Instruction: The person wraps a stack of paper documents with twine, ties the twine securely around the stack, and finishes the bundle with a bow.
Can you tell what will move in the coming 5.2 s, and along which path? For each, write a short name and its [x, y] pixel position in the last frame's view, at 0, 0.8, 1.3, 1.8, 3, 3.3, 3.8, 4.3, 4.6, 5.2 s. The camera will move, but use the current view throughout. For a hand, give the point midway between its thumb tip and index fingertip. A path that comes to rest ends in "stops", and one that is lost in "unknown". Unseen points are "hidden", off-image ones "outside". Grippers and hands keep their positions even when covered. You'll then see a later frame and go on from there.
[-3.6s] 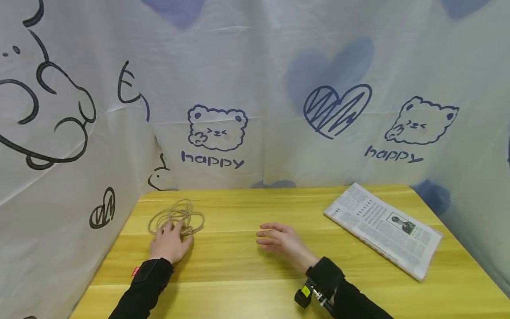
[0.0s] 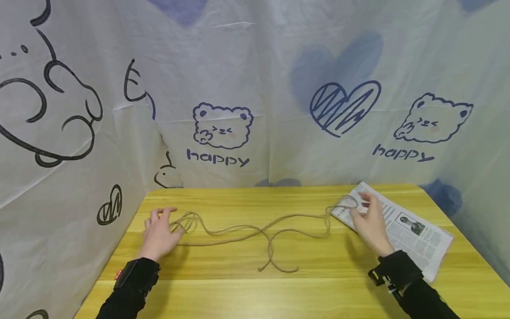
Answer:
brown jute twine: [261, 230] [262, 231] [263, 229] [262, 229] [261, 226] [261, 224] [263, 212] [264, 216] [264, 206] [256, 207]
left hand: [183, 216] [262, 259] [267, 254] [262, 242] [196, 250] [219, 239] [243, 230] [234, 213] [208, 210] [155, 208]
right hand: [346, 198] [285, 264] [279, 249] [285, 233] [343, 241] [300, 227] [282, 223] [294, 226] [321, 205] [351, 201]

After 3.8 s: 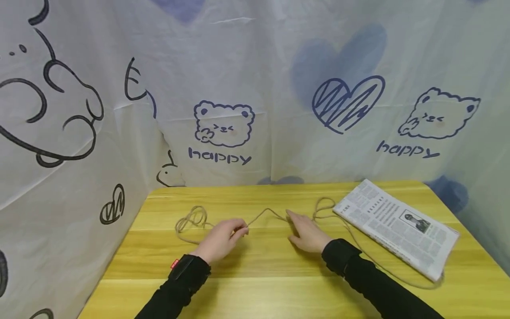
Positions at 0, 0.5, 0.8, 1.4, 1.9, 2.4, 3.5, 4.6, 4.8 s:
brown jute twine: [265, 210] [267, 215] [266, 204] [258, 206] [260, 226] [262, 231] [262, 213] [262, 229] [263, 229]
left hand: [245, 228] [236, 212] [210, 209] [157, 207] [209, 215] [237, 225] [181, 209] [215, 275] [216, 238]
right hand: [285, 221] [297, 225] [324, 203] [354, 199] [329, 205] [329, 215] [345, 221] [335, 238] [334, 237]

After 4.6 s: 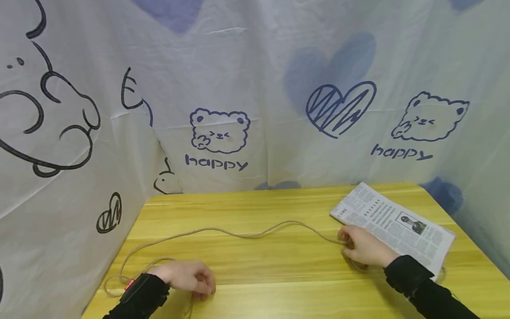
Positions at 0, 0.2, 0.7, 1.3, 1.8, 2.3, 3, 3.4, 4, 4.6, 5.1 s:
brown jute twine: [260, 234] [260, 234] [265, 241] [263, 235] [264, 231] [265, 245] stops
stack of folded newspapers: [393, 229] [393, 229] [393, 229] [393, 229] [393, 229] [393, 229] [393, 229] [393, 229] [391, 220] [375, 213] [345, 208]
left hand: [213, 282] [214, 244] [203, 232] [192, 239] [194, 241] [190, 243] [231, 215] [260, 224] [262, 229] [255, 226] [261, 220]
right hand: [332, 241] [331, 240] [334, 244] [334, 239] [338, 241] [348, 244] [349, 214] [363, 222] [368, 229] [363, 215] [337, 207]

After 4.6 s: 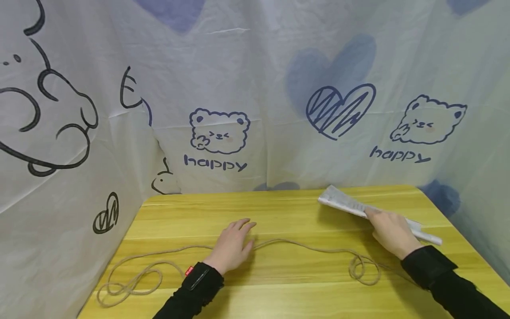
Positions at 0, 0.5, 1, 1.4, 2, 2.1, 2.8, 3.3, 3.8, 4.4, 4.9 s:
brown jute twine: [266, 243] [266, 243] [266, 243] [266, 243] [266, 243] [266, 243] [266, 243] [266, 243] [266, 243] [266, 243] [234, 254]
stack of folded newspapers: [375, 214] [344, 210] [311, 213] [297, 206] [272, 208] [269, 214] [282, 244] [285, 240] [274, 240] [273, 247] [273, 247]
left hand: [254, 227] [260, 221] [273, 198] [264, 194] [236, 193] [230, 193] [242, 205] [253, 236] [243, 236] [232, 240] [233, 251]
right hand: [362, 216] [336, 209] [308, 213] [292, 219] [306, 216] [313, 209] [296, 224] [300, 225] [292, 231] [306, 232] [305, 243]

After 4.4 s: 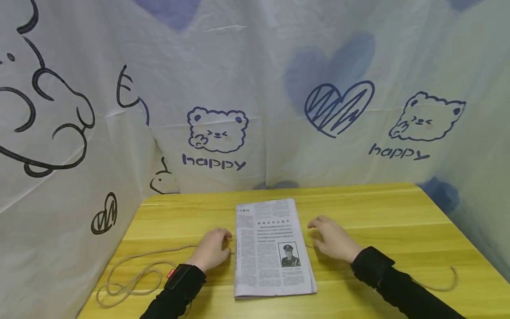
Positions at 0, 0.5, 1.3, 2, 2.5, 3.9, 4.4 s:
brown jute twine: [232, 253] [233, 254] [239, 255] stops
stack of folded newspapers: [273, 245] [273, 245] [281, 252] [285, 252] stops
left hand: [231, 239] [233, 250] [239, 247] [242, 248] [192, 247] [163, 275] [173, 259]
right hand: [305, 231] [304, 241] [309, 241] [314, 241] [339, 236] [365, 263] [367, 263]

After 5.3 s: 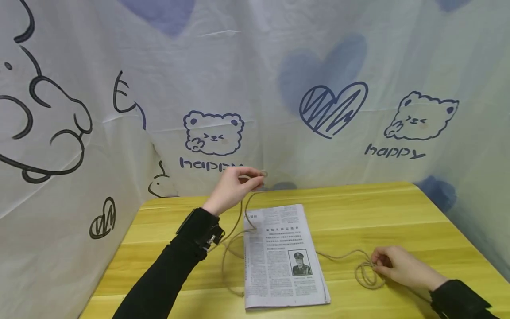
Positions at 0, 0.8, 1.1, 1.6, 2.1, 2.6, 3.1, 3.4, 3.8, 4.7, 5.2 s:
brown jute twine: [251, 230] [290, 237] [289, 238] [288, 238] [287, 239] [278, 247] [281, 250] [282, 249] [280, 249] [275, 251] [276, 253]
left hand: [262, 178] [295, 193] [269, 209] [242, 229] [226, 234] [222, 236] [250, 251] [272, 270] [262, 257] [168, 219] [177, 244]
right hand: [363, 263] [364, 262] [360, 263] [359, 264] [341, 251] [288, 242] [309, 236] [300, 236] [303, 233] [369, 210] [366, 217]

